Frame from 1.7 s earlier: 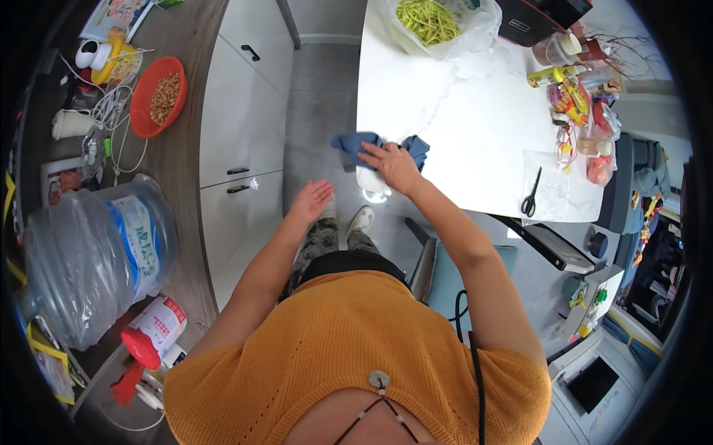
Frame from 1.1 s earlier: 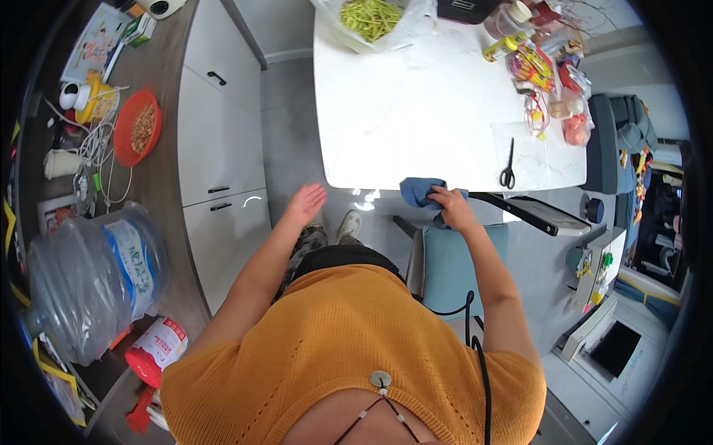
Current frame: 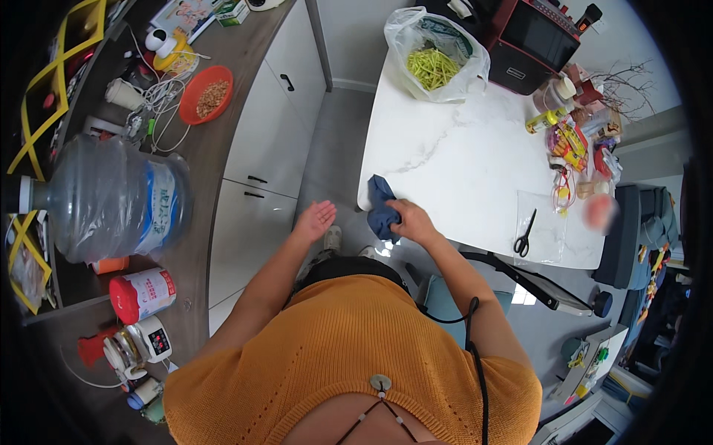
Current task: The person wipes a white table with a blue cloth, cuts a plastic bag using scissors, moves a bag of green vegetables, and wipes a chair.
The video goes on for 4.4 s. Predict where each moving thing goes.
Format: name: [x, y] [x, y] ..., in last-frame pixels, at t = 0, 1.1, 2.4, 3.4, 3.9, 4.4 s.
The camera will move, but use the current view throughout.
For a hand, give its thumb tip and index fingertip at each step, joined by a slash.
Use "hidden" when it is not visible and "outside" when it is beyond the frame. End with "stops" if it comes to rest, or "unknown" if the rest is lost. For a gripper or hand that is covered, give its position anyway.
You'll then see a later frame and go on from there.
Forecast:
blue cloth: [383, 208] [407, 177] stops
left hand: [313, 200]/[328, 202] [304, 211]/[317, 213] [350, 214]/[357, 215] [420, 50]/[418, 37] [429, 86]/[432, 58] [429, 143]/[429, 123]
right hand: [395, 224]/[389, 203] [429, 215]/[439, 206] [428, 272]/[425, 268] [455, 90]/[458, 82] [498, 184]/[500, 180] [517, 248]/[520, 251]

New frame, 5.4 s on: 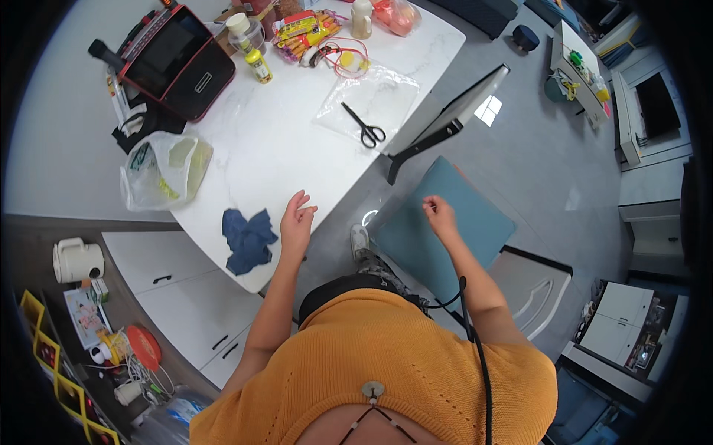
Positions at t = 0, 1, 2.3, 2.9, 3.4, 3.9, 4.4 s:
grey chair with orange seat: [485, 265] [484, 273] [472, 266] [479, 265] [481, 264] [475, 275] [443, 274]
teal cushion: [442, 229] [442, 229] [445, 237] [450, 244] [451, 245] [443, 256] [401, 255]
left hand: [309, 210]/[302, 192] [432, 319]/[428, 309] [449, 329]/[443, 325] [463, 319]/[464, 316] [464, 323]/[456, 310] [450, 336]/[444, 326] [417, 340]/[409, 332]
right hand: [426, 204]/[427, 200] [555, 282]/[555, 276] [521, 253]/[520, 253] [528, 249]/[533, 252] [529, 250]/[531, 251] [521, 253]/[525, 258] [490, 247]/[492, 251]

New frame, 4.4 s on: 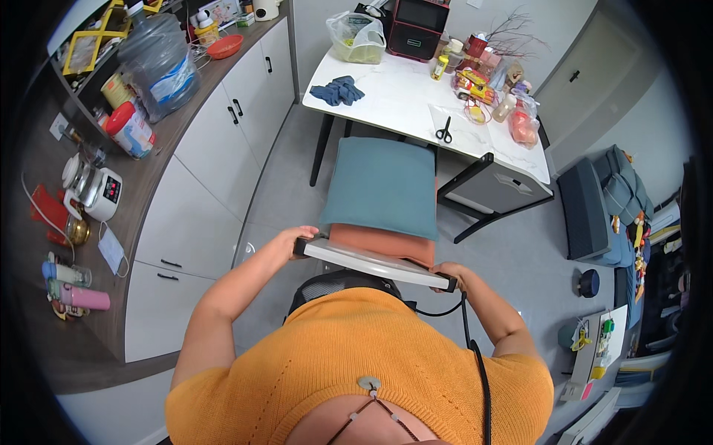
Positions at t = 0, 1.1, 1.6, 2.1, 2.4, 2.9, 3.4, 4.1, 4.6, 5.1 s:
grey chair with orange seat: [380, 246] [374, 192] [377, 204] [377, 204] [377, 204] [380, 185] [377, 182] [378, 160] [376, 150] [371, 147]
teal cushion: [382, 186] [378, 149] [376, 163] [378, 164] [377, 155] [382, 175] [379, 176] [383, 149] [380, 144] [379, 142]
left hand: [312, 236]/[316, 229] [315, 184]/[317, 184] [319, 179]/[318, 181] [326, 175]/[322, 177] [320, 155]/[316, 157] [322, 163]/[325, 170] [317, 170]/[317, 169] [323, 136]/[325, 136] [323, 127]/[325, 129] [318, 134]/[325, 132]
right hand: [430, 271]/[427, 278] [423, 218]/[421, 226] [431, 199]/[434, 201] [430, 193]/[431, 197] [448, 184]/[449, 189] [455, 194]/[444, 206] [447, 201]/[435, 204] [441, 176]/[433, 182] [441, 167]/[433, 176] [443, 155]/[454, 158]

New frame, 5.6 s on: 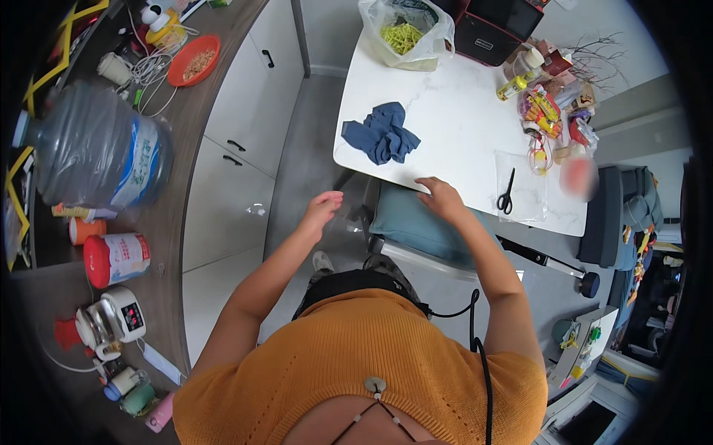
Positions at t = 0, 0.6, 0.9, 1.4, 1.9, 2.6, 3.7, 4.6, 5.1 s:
blue cloth: [381, 135] [381, 140] [461, 140] [464, 123] [336, 180] [374, 171] [373, 139] [365, 147] [365, 147]
left hand: [335, 204]/[341, 195] [338, 177]/[340, 170] [343, 176]/[345, 168] [337, 189]/[339, 181] [315, 208]/[317, 200] [270, 223]/[273, 214] [312, 98]/[319, 97] [376, 30]/[373, 29] [375, 47]/[375, 45]
right hand: [421, 195]/[419, 181] [400, 151]/[392, 143] [475, 138]/[474, 130] [452, 131]/[456, 115] [352, 190]/[335, 179] [392, 184]/[378, 176] [382, 145]/[384, 135] [419, 68]/[422, 81] [437, 95]/[436, 101]

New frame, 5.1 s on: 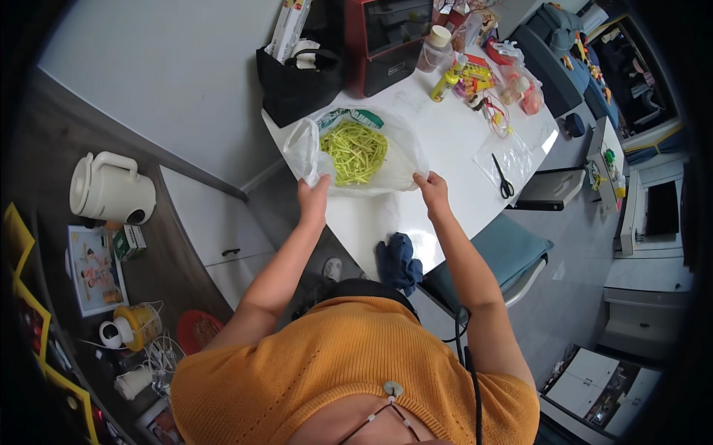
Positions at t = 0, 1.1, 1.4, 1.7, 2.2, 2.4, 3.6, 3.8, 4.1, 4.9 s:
plastic bag of green vegetables: [356, 151] [399, 201] stops
black scissors: [504, 180] [504, 180] [504, 180] [504, 180] [504, 180] [504, 180] [504, 180] [502, 181] [500, 183] [550, 242]
left hand: [328, 177]/[321, 169] [366, 259]/[356, 249] [371, 264]/[365, 257] [373, 283]/[368, 276] [399, 298]/[394, 289] [413, 297]/[407, 289] [478, 273]/[473, 266] [486, 258]/[481, 252] [490, 260]/[486, 255] [534, 240]/[530, 237]
right hand: [416, 174]/[415, 175] [458, 228]/[457, 216] [467, 245]/[461, 235] [456, 268]/[448, 263] [497, 268]/[492, 272] [498, 259]/[493, 263] [500, 184]/[502, 177] [495, 191]/[500, 176] [491, 191]/[494, 187] [543, 237]/[537, 232]

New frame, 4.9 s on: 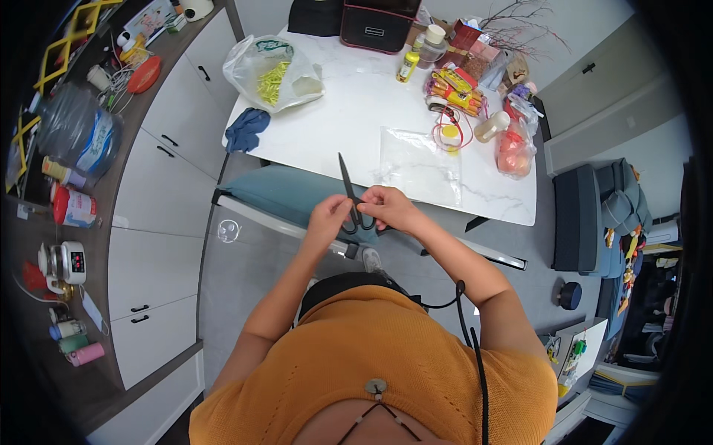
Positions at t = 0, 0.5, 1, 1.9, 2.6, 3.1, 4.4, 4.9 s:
black scissors: [352, 200] [368, 189] [386, 210] [454, 225] [464, 223] [452, 230] [191, 184] [214, 136]
flat clear plastic bag: [421, 166] [413, 172] [413, 178] [447, 233] [442, 229] [449, 223] hidden hidden
left hand: [349, 202]/[351, 202] [358, 193]/[362, 197] [373, 215]/[377, 217] [437, 225]/[439, 228] [449, 224]/[450, 228] [434, 228]/[436, 230] [201, 192]/[204, 188] [207, 143]/[215, 142]
right hand: [361, 207]/[364, 206] [450, 189]/[455, 186] [451, 195]/[453, 198] [476, 234]/[477, 236] [468, 231]/[465, 230] [477, 217]/[473, 220] [220, 199]/[218, 199] [235, 154]/[234, 153]

